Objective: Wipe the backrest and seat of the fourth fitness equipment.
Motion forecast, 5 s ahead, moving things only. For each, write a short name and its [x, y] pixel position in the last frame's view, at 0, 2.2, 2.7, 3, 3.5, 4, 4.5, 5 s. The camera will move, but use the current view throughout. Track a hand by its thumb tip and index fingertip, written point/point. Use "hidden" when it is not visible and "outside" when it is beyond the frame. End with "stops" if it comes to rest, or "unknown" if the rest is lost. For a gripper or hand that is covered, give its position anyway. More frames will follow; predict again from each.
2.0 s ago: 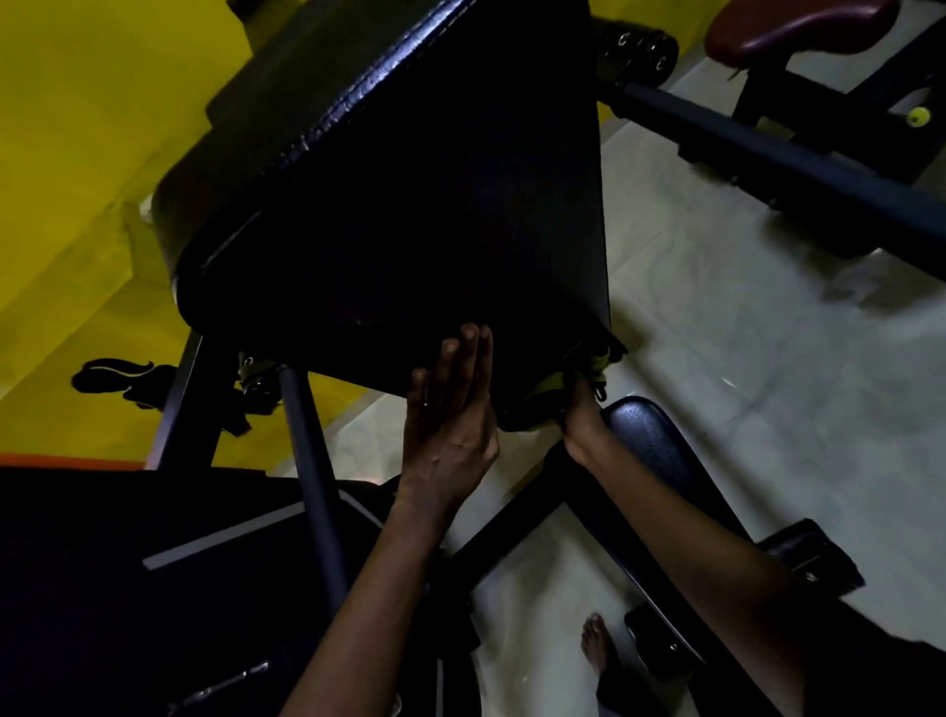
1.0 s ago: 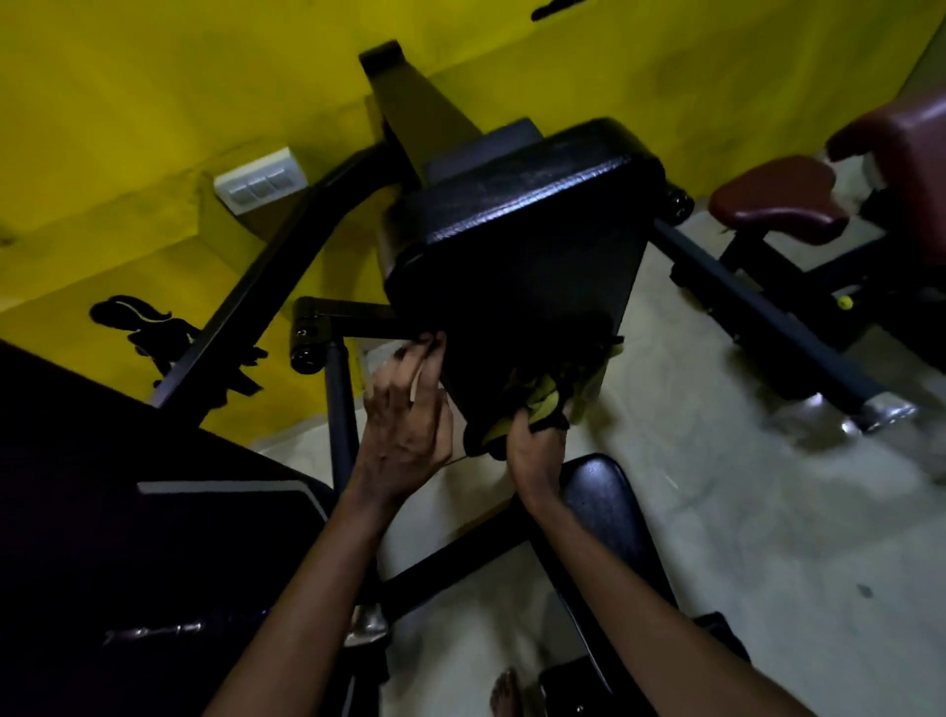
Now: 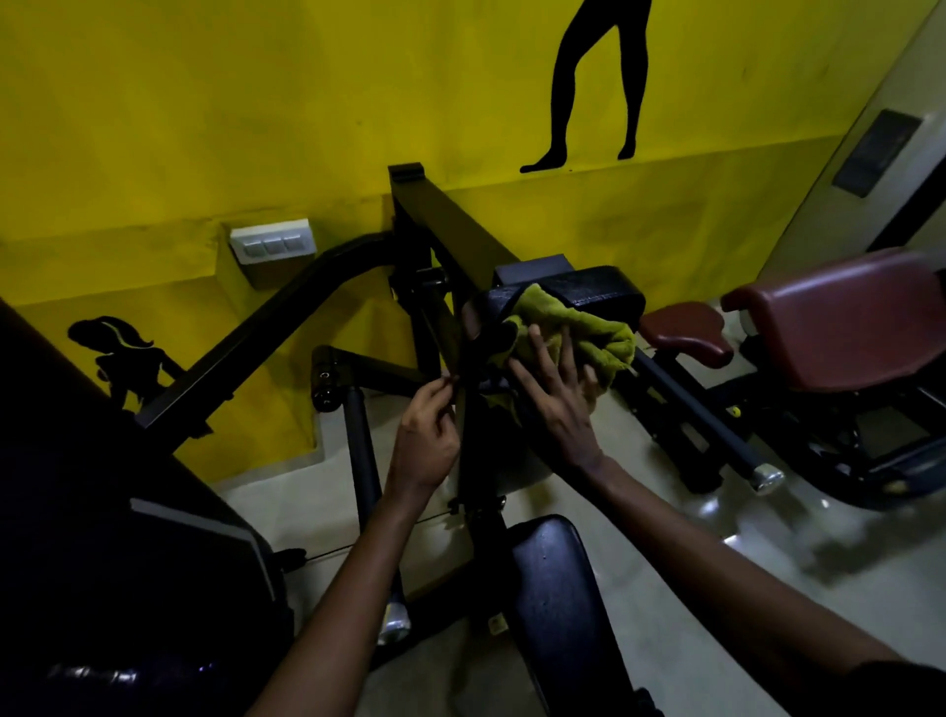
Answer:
yellow and grey cleaning cloth: [569, 337] hidden hidden hidden [544, 460] [540, 484] [552, 541] [542, 547]
left hand: [443, 418]/[455, 383] [535, 577]/[494, 555] [540, 572]/[487, 552] [540, 571]/[488, 553] [494, 548]/[465, 525] [497, 522]/[474, 481] [530, 614]/[497, 599] [532, 619]/[500, 609]

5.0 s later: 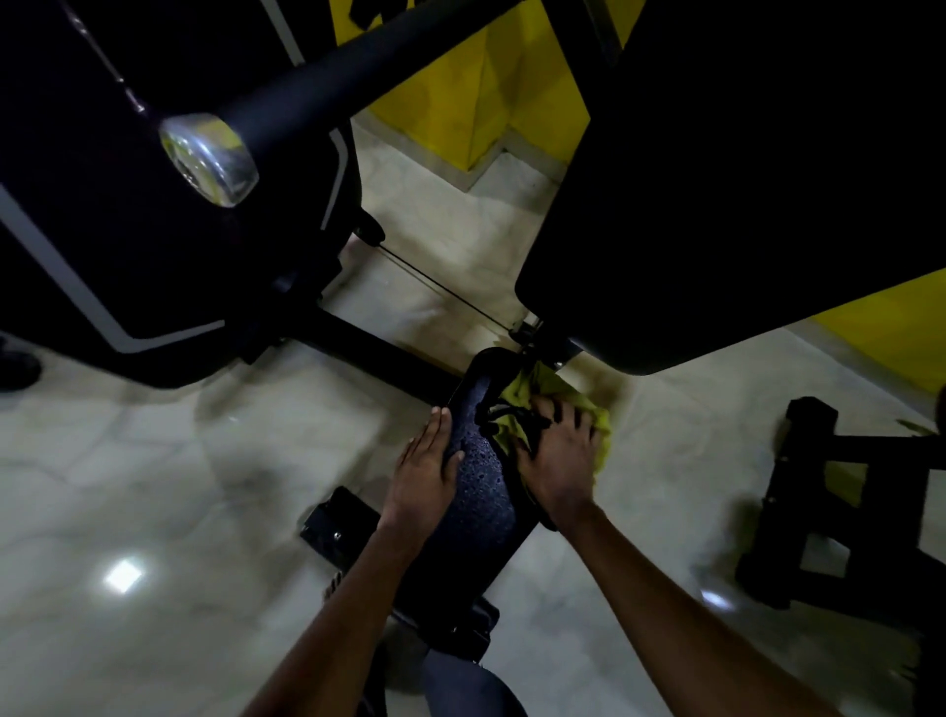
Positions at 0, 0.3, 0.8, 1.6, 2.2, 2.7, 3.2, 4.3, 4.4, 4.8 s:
yellow and grey cleaning cloth: [544, 414] [542, 407] [497, 407] [488, 381] [503, 415] [526, 421] [549, 459] [504, 429] [498, 421] [452, 428]
left hand: [459, 451]/[444, 409] [458, 453]/[443, 409] [449, 465]/[433, 424] [426, 497]/[408, 452] [446, 490]/[436, 441] [444, 492]/[433, 443] [442, 497]/[431, 447] [423, 525]/[408, 476] [417, 534]/[404, 487] [392, 553]/[385, 512]
right hand: [517, 436]/[541, 409] [540, 395]/[565, 386] [483, 388]/[520, 368] [459, 423]/[474, 378] [475, 441]/[496, 402] [505, 446]/[532, 407] [526, 473]/[567, 449] [482, 456]/[495, 402] [477, 434]/[490, 386] [434, 458]/[432, 415]

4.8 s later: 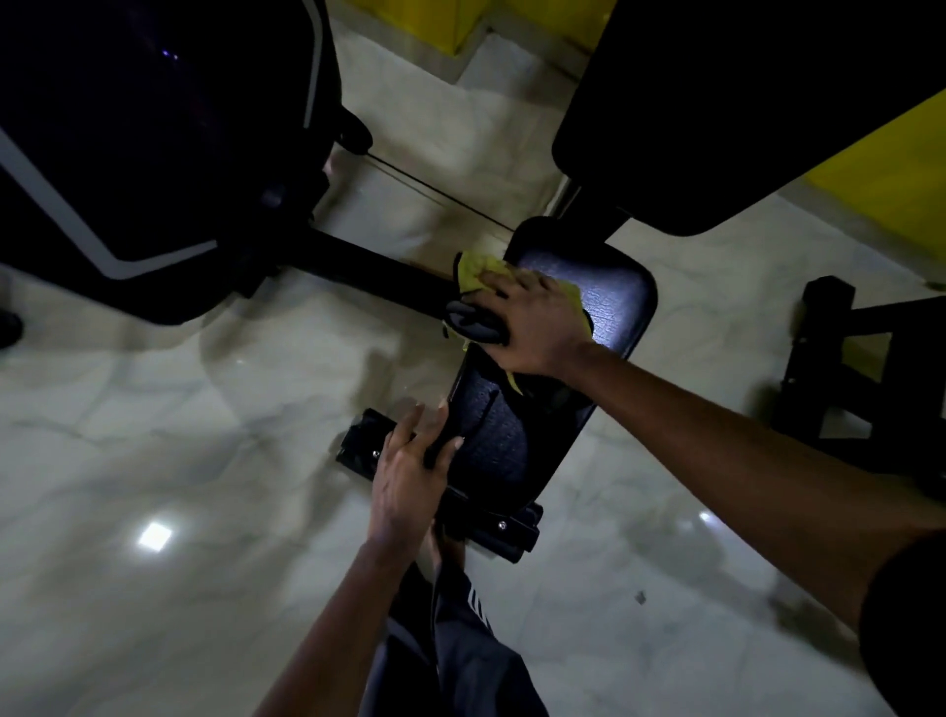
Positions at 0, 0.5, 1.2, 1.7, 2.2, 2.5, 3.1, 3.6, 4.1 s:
yellow and grey cleaning cloth: [503, 308] [505, 353] [553, 402] [553, 438] [546, 472] [545, 423] [475, 437] [500, 481] [550, 452]
left hand: [457, 440]/[442, 402] [452, 443]/[441, 407] [448, 444]/[444, 411] [445, 446]/[434, 421] [417, 472]/[441, 427] [411, 444]/[431, 430] [299, 371]/[373, 378] [383, 398]/[403, 401] [446, 436]/[443, 420]
right hand: [487, 341]/[477, 297] [485, 391]/[481, 337] [543, 422]/[561, 365] [538, 449]/[574, 400] [526, 473]/[570, 424] [520, 439]/[519, 385] [434, 484]/[421, 444] [483, 549]/[458, 519] [540, 466]/[565, 416]

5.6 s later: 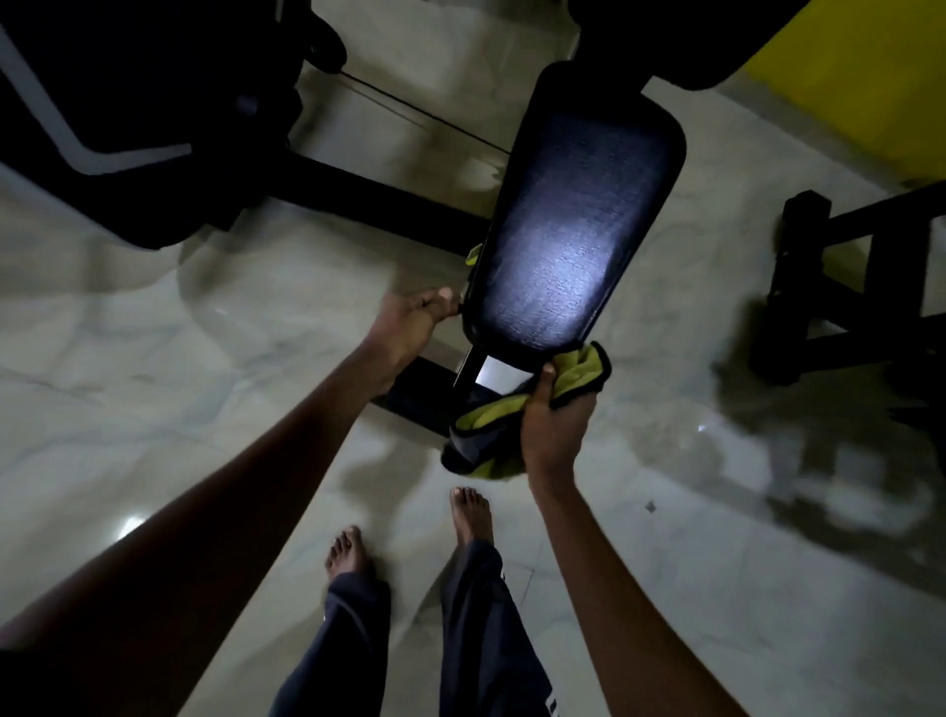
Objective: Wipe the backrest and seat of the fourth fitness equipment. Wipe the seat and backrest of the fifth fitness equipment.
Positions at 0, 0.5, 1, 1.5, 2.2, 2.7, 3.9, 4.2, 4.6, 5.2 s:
yellow and grey cleaning cloth: [520, 411] [520, 379] [487, 325] [523, 233] [521, 170] [531, 133] [637, 241] [699, 49] hidden hidden
left hand: [451, 294]/[465, 303] [317, 282]/[378, 308] [323, 316]/[375, 338] [435, 313]/[444, 308] [432, 303]/[433, 289] [481, 287]/[471, 250] [492, 227]/[470, 198] outside unknown
right hand: [545, 373]/[567, 374] [497, 410]/[486, 367] [440, 310]/[456, 274] [491, 228]/[488, 184] [503, 191]/[496, 162] [511, 163]/[514, 120] [656, 191]/[677, 204] outside unknown

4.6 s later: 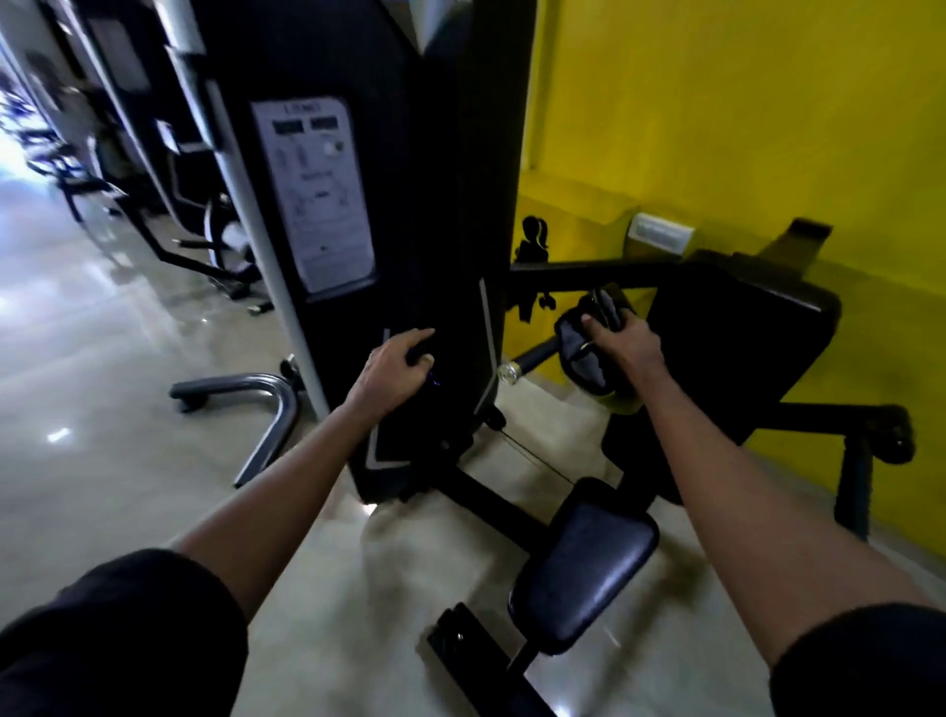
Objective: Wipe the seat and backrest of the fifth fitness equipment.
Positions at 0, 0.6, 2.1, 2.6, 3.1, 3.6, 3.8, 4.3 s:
yellow and grey cleaning cloth: [594, 349] [450, 231] [95, 118] [165, 111] [197, 111] [221, 133] [240, 162] [262, 222]
left hand: [423, 357]/[425, 328] [189, 237]/[203, 201] outside [18, 97]/[26, 75] [90, 97]/[100, 82] [151, 122]/[162, 112] [182, 145]/[194, 138] [233, 211]/[245, 211]
right hand: [582, 311]/[604, 315] [403, 181]/[433, 170] [59, 83]/[92, 77] [134, 77]/[160, 73] [182, 90]/[207, 89] [211, 116]/[232, 116] [233, 146]/[253, 148] [258, 218]/[273, 217]

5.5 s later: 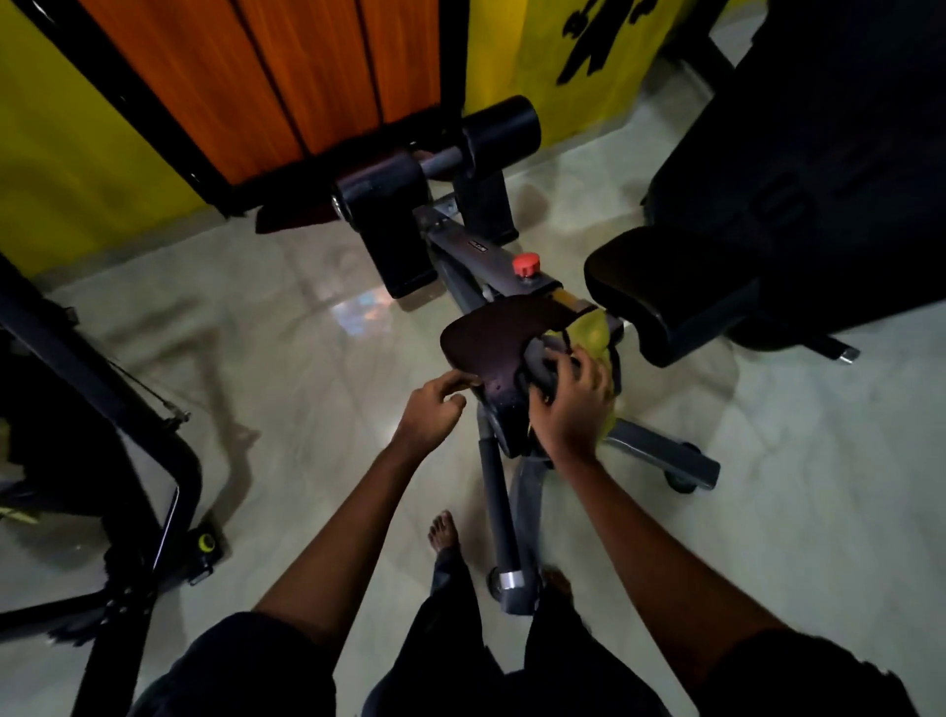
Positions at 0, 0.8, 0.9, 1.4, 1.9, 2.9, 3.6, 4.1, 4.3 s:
yellow and grey cleaning cloth: [573, 362] [540, 395] [522, 397] [518, 380] [503, 367] [505, 401] [527, 351] [554, 341] [565, 323]
left hand: [454, 408]/[479, 386] [436, 373]/[446, 370] [424, 385]/[436, 383] [441, 429]/[447, 420] [496, 466]/[484, 440] [497, 490]/[497, 484] [477, 433]/[477, 420] [485, 381]/[492, 392] [486, 378]/[489, 394]
right hand: [533, 394]/[551, 360] [507, 439]/[528, 387] [504, 451]/[510, 392] [521, 404]/[489, 372] [490, 394]/[476, 359] [505, 443]/[469, 426] [499, 362]/[497, 332] [542, 346]/[538, 319] [549, 325]/[547, 304]

